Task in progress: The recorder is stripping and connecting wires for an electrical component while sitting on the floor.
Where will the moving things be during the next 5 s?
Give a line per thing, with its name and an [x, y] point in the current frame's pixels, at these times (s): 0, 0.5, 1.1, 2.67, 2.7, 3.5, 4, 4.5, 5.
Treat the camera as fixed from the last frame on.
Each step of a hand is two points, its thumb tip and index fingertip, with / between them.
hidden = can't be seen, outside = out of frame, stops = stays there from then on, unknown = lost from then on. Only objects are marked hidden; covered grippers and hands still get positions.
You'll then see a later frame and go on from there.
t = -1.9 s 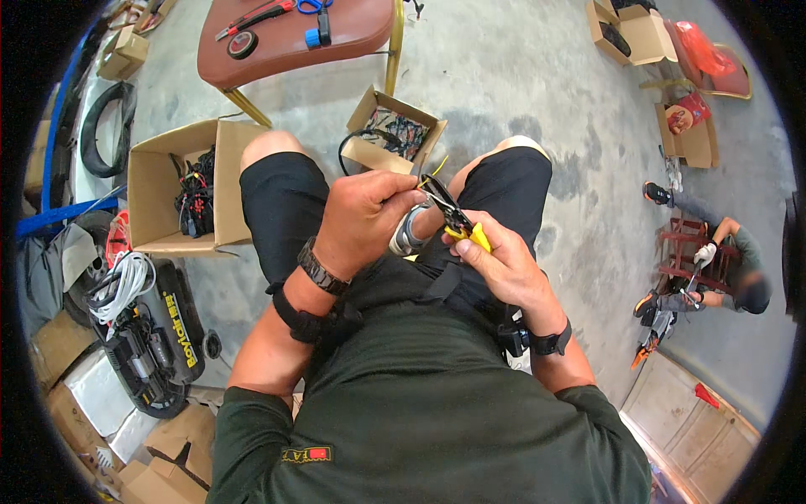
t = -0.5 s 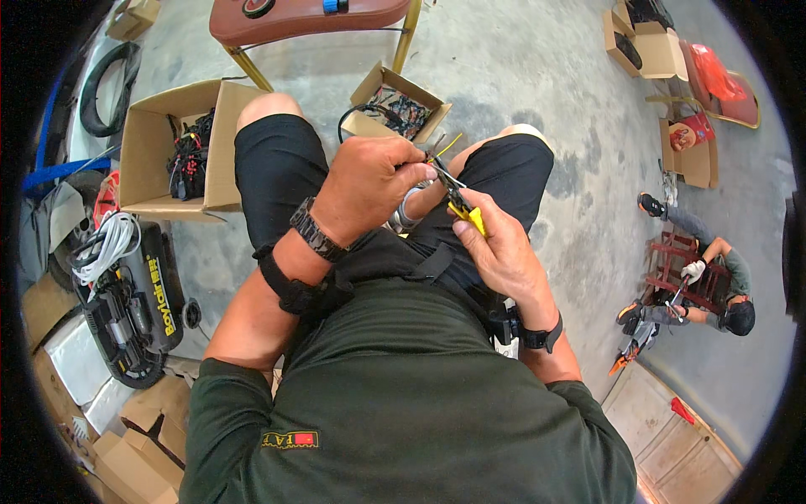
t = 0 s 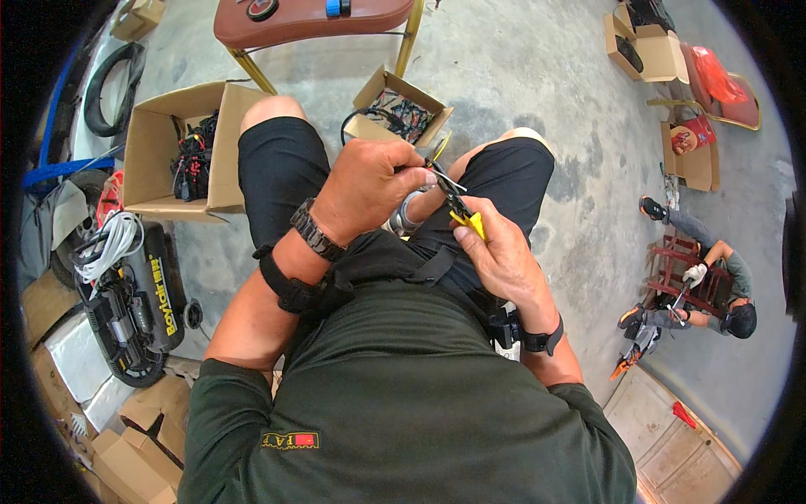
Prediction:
yellow-handled wire stripper: [460, 208] [458, 205] [457, 207] [452, 208] [451, 206] [456, 204] [459, 203] [467, 201] [473, 197]
short bundle of thin wires: [427, 165] [422, 167] [423, 168] [395, 181] [391, 180] [378, 178] [373, 178] stops
left hand: [429, 177]/[419, 167] [419, 176]/[415, 169] [420, 176]/[417, 169] [399, 195]/[395, 174] [397, 195]/[391, 173] [392, 193]/[377, 172] [386, 186]/[368, 172] [395, 184]/[369, 176] [400, 181]/[362, 182]
right hand: [459, 231]/[459, 205] [459, 230]/[459, 206] [457, 232]/[453, 206] [421, 227]/[416, 203] [417, 226]/[412, 203] [411, 228]/[413, 198] [411, 225]/[417, 192] [420, 223]/[427, 192] [425, 221]/[432, 191]

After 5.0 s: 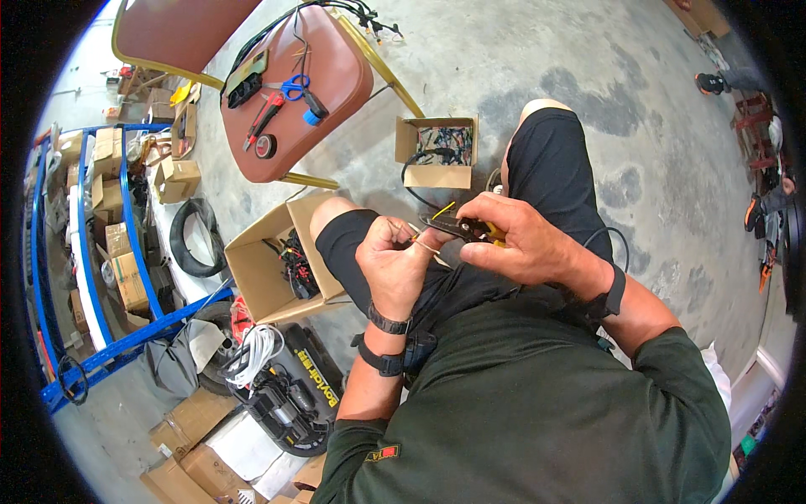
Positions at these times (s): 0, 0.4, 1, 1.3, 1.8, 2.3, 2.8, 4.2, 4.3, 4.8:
yellow-handled wire stripper: [471, 229] [473, 231] [448, 210] [448, 215] [445, 174] [354, 88] [334, 76] stops
short bundle of thin wires: [414, 239] [415, 239] [408, 217] [402, 213] [386, 204] [389, 220] [388, 199] [403, 212] [402, 211] [434, 232]
left hand: [439, 228]/[409, 245] [440, 228]/[408, 246] [420, 218]/[415, 214] [409, 213]/[407, 211] [383, 205]/[383, 201] [380, 226]/[386, 224] [382, 209]/[387, 207] [399, 222]/[400, 217] [398, 222]/[399, 215] [430, 241]/[432, 234]
right hand: [468, 254]/[467, 224] [469, 258]/[465, 227] [461, 224]/[455, 223] [452, 211]/[451, 205] [448, 180]/[440, 176] [351, 81]/[342, 69] [398, 157]/[418, 189] [475, 132]/[469, 143] [458, 174]/[446, 181] [444, 195]/[436, 203]

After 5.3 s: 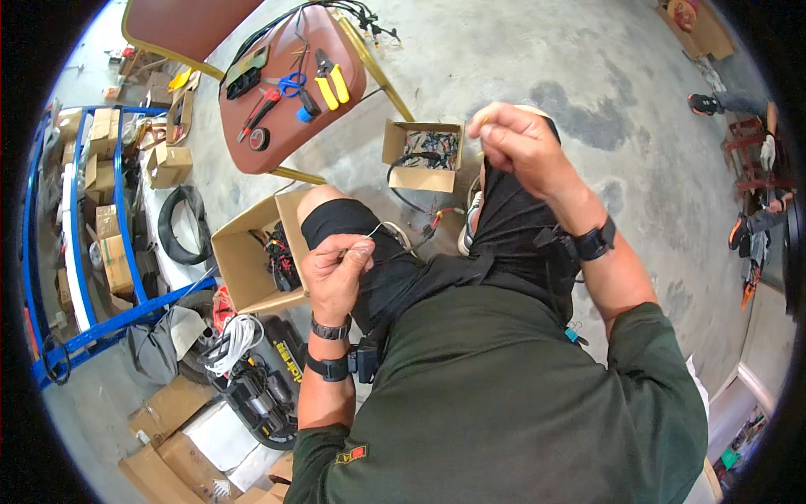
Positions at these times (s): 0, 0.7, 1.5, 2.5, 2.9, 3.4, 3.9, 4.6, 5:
short bundle of thin wires: [373, 233] [367, 225] [402, 214] [407, 212] [415, 206] [358, 202] [368, 218] [370, 229] [371, 232]
black cable with blue-capped connector: [300, 71] [300, 71] [300, 71] [300, 71] [300, 71] [300, 71] [300, 71] [300, 71] [292, 43]
left hand: [366, 246]/[368, 243] [370, 236]/[370, 232] [394, 223]/[395, 209] [403, 222]/[402, 214] [411, 214]/[407, 207] [358, 214]/[359, 204] [364, 230]/[366, 221] [366, 239]/[364, 232] [365, 236]/[367, 230]
right hand: [481, 134]/[470, 137] [414, 125]/[404, 125] [407, 197]/[410, 201] [429, 202]/[428, 206] [439, 206]/[448, 210] [370, 109]/[373, 108] [296, 98]/[295, 95] [328, 45]/[329, 25] [333, 47]/[330, 27]

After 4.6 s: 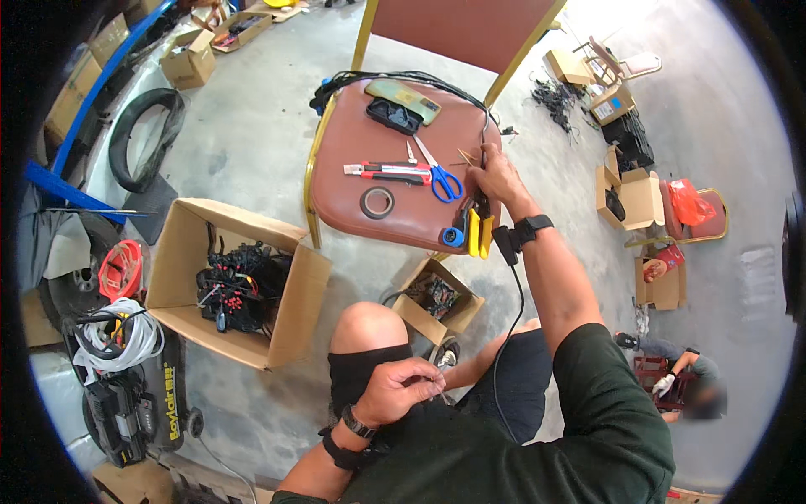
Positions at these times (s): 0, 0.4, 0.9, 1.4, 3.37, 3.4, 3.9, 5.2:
short bundle of thin wires: [445, 382] [443, 384] [444, 385] [439, 379] [466, 392] stops
black cable with blue-capped connector: [482, 154] [485, 152] [480, 152] [554, 153] [527, 410] stops
left hand: [434, 387]/[436, 381] [434, 384]/[439, 380] [435, 387]/[439, 382] [431, 379]/[434, 375] [460, 402]/[460, 396] [460, 401]/[460, 396] [467, 394]/[466, 390] [467, 398]/[467, 390]
right hand: [473, 165]/[485, 146] [471, 168]/[483, 147] [470, 160]/[482, 137] [518, 149]/[514, 129] [498, 405]/[490, 391] [496, 405]/[489, 390] [493, 406]/[488, 397] [489, 412]/[484, 400]

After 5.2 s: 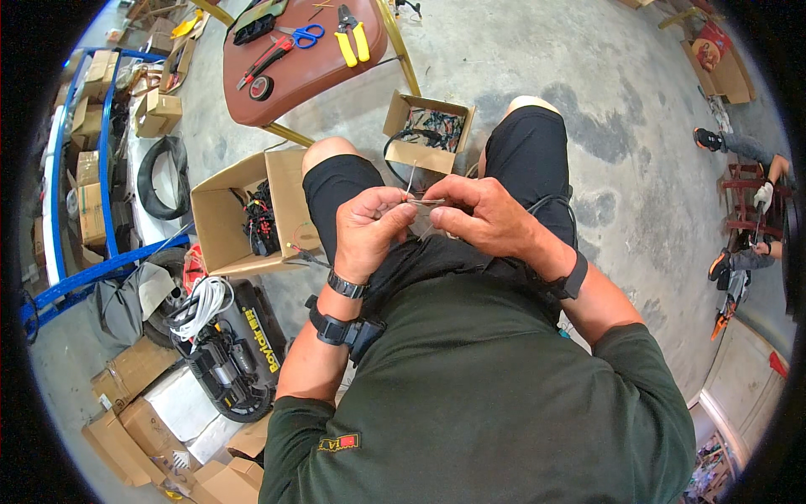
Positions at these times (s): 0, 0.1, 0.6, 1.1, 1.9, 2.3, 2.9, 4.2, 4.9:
short bundle of thin wires: [411, 200] [412, 201] [415, 203] [415, 203] [416, 202] [414, 202] [405, 184] [392, 177] [385, 182]
black cable with blue-capped connector: [443, 202] [447, 204] [427, 203] [421, 203] [421, 202] [420, 203] [448, 214] [444, 205] [445, 203]
left hand: [408, 207]/[410, 198] [411, 209]/[411, 199] [415, 211]/[413, 204] [414, 210]/[414, 201] [413, 210]/[413, 202] [413, 211]/[412, 204] [407, 195]/[405, 188] [382, 184]/[391, 181] [375, 193]/[379, 181]
right hand: [437, 217]/[429, 204] [438, 217]/[430, 203] [427, 209]/[427, 207] [425, 204]/[428, 203] [427, 203]/[427, 201] [424, 203]/[423, 204] [430, 162]/[414, 191] [455, 212]/[450, 206] [453, 209]/[448, 203]

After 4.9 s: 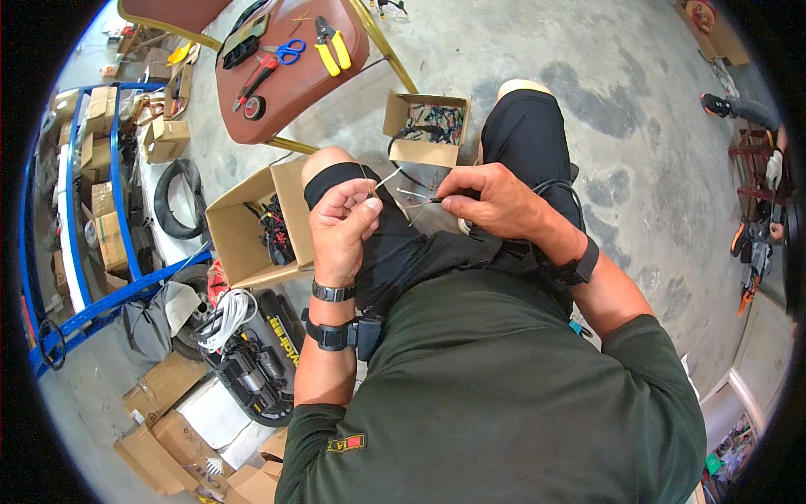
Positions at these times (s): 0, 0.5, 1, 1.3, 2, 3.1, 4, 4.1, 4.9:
short bundle of thin wires: [378, 185] [371, 200] [383, 198] [384, 196] [380, 182] [389, 188] [384, 185] [385, 182] [392, 176]
black cable with blue-capped connector: [440, 199] [439, 192] [423, 187] [417, 187] [411, 180] [415, 189] [409, 178] stops
left hand: [369, 197]/[372, 185] [363, 205]/[368, 197] [377, 204]/[372, 191] [384, 202]/[378, 192] [377, 191]/[376, 175] [381, 194]/[383, 186] [388, 186]/[388, 185] [386, 183]/[387, 181] [383, 179]/[386, 177]
right hand: [448, 205]/[443, 198] [446, 199]/[445, 193] [430, 194]/[432, 186] [425, 191]/[426, 183] [420, 186]/[401, 172] [424, 196]/[407, 187] [396, 190]/[393, 180] [398, 186]/[396, 176] [418, 184]/[403, 180]

